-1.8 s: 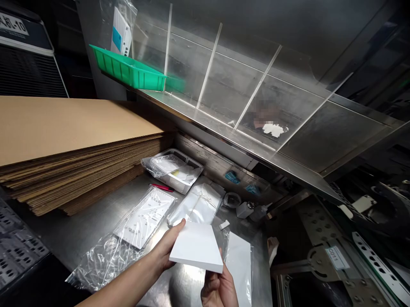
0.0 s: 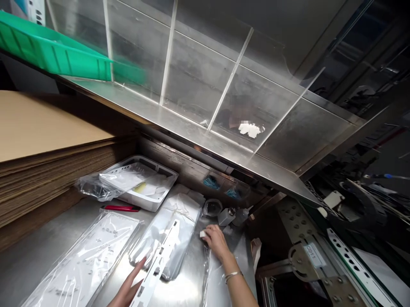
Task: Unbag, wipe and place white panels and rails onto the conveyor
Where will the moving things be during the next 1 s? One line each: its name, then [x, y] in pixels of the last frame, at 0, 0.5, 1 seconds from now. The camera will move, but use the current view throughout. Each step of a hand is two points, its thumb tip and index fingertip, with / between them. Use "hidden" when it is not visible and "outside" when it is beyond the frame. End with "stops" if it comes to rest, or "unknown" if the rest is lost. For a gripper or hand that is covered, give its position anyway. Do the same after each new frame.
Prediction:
small white wiping pad: [203, 234] [234, 209] [232, 212]
right hand: [207, 235]/[204, 232] [236, 211]/[235, 210] [236, 212]/[232, 210]

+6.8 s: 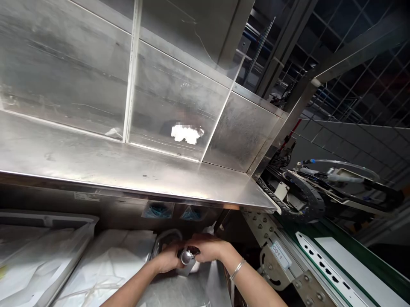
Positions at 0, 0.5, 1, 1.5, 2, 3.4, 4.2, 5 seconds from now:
translucent plastic squeeze bottle: [209, 232] [207, 239] [226, 250] [240, 279] [235, 287] [199, 276] [210, 264] [208, 257]
pointed white nozzle cap: [213, 225] [214, 227] [233, 235] [249, 264] [256, 252] [217, 263] hidden hidden
left hand: [185, 268]/[191, 251] [164, 245]/[166, 232] [237, 264]/[224, 234] [248, 302]/[249, 274] outside/[221, 266] [204, 296]/[196, 255] [200, 256]/[198, 247] [198, 244]/[199, 235]
right hand: [198, 258]/[187, 255] [213, 232]/[215, 229] [226, 238]/[231, 245] [239, 278]/[248, 279] [244, 260]/[254, 268] [219, 265]/[225, 253] [211, 280]/[211, 254] [215, 267]/[211, 245]

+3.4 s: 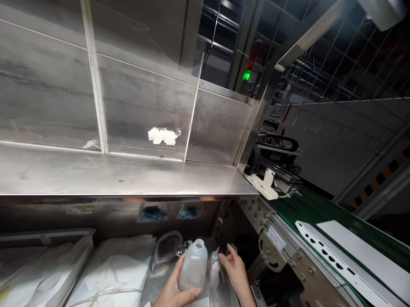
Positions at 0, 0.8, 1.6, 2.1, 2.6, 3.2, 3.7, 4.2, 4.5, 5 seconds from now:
small dispenser bottle with metal flip lid: [185, 248] [187, 255] [184, 256] [182, 257] [182, 259] [182, 259] [182, 259] [181, 258] stops
translucent plastic squeeze bottle: [193, 267] [206, 256] [205, 249] [203, 250] [203, 249] [203, 249] [203, 249] [206, 253] [208, 257] [219, 265]
left hand: [197, 284]/[191, 249] [196, 250]/[195, 241] [193, 239]/[194, 231] [192, 240]/[192, 234] [191, 241]/[191, 234] [191, 242]/[191, 236] [190, 242]/[190, 236] [190, 242]/[190, 235] stops
right hand: [217, 255]/[223, 244] [209, 270]/[207, 247] [212, 258]/[207, 238] [213, 257]/[207, 237] [214, 255]/[208, 236] [213, 256]/[208, 235] [213, 256]/[208, 235] [208, 261]/[209, 240] [214, 262]/[210, 247] [226, 265]/[221, 244]

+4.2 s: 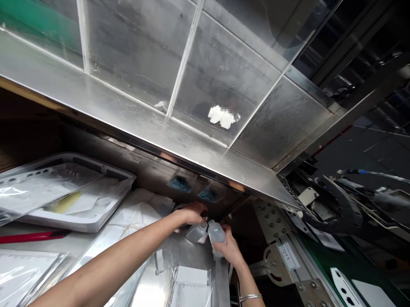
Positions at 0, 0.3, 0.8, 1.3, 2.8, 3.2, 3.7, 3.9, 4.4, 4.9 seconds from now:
small dispenser bottle with metal flip lid: [197, 230] [199, 229] [199, 230] [202, 230] [204, 226] [205, 225] [204, 226] stops
translucent plastic squeeze bottle: [217, 236] [220, 241] [232, 252] [191, 249] [222, 241] [226, 241] [219, 228] stops
right hand: [217, 243]/[221, 226] [225, 247]/[223, 233] [240, 256]/[235, 235] [200, 258]/[201, 238] [222, 249]/[229, 235] [224, 245]/[231, 231] [224, 239]/[224, 222] [224, 237]/[223, 220] stops

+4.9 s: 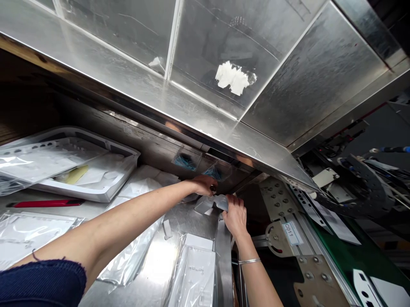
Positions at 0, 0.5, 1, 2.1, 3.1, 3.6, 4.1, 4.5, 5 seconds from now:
translucent plastic squeeze bottle: [221, 202] [221, 203] [221, 202] [225, 206] [233, 199] [231, 208] [233, 219] [235, 230] [236, 237]
pointed white nozzle cap: hidden hidden hidden hidden hidden [259, 202] [257, 210] [263, 215] [267, 225]
left hand: [216, 196]/[215, 192] [215, 196]/[215, 191] [214, 197]/[214, 193] [213, 202]/[214, 196] [236, 211]/[236, 190] [232, 223]/[239, 200] [228, 236]/[242, 212] [232, 246]/[244, 224] [231, 255]/[248, 232]
right hand: [228, 212]/[227, 196] [229, 211]/[227, 196] [229, 211]/[227, 196] [225, 209]/[231, 198] [238, 214]/[241, 208] [252, 207]/[248, 202] [258, 219]/[251, 210] [264, 225]/[255, 214] [261, 240]/[255, 222]

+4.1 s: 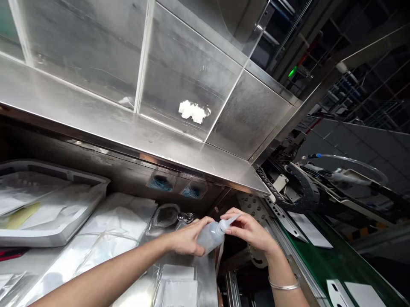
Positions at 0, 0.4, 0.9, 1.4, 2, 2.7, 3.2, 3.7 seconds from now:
translucent plastic squeeze bottle: [210, 237] [212, 248] [212, 255] [218, 250] [217, 229] [204, 227] [204, 221] [204, 221]
pointed white nozzle cap: [228, 223] [232, 227] [235, 236] [236, 234] [231, 216] [215, 214] [213, 211] [213, 211]
left hand: [204, 256]/[217, 227] [206, 266]/[219, 239] [204, 276]/[221, 246] [216, 280]/[223, 247] [215, 245]/[219, 221] [181, 282]/[184, 245] outside/[131, 305] outside
right hand: [228, 231]/[222, 224] [232, 236]/[225, 227] [229, 252]/[224, 234] [227, 247]/[228, 236] [225, 220]/[230, 226] [212, 214]/[211, 214] [208, 265]/[207, 268] outside

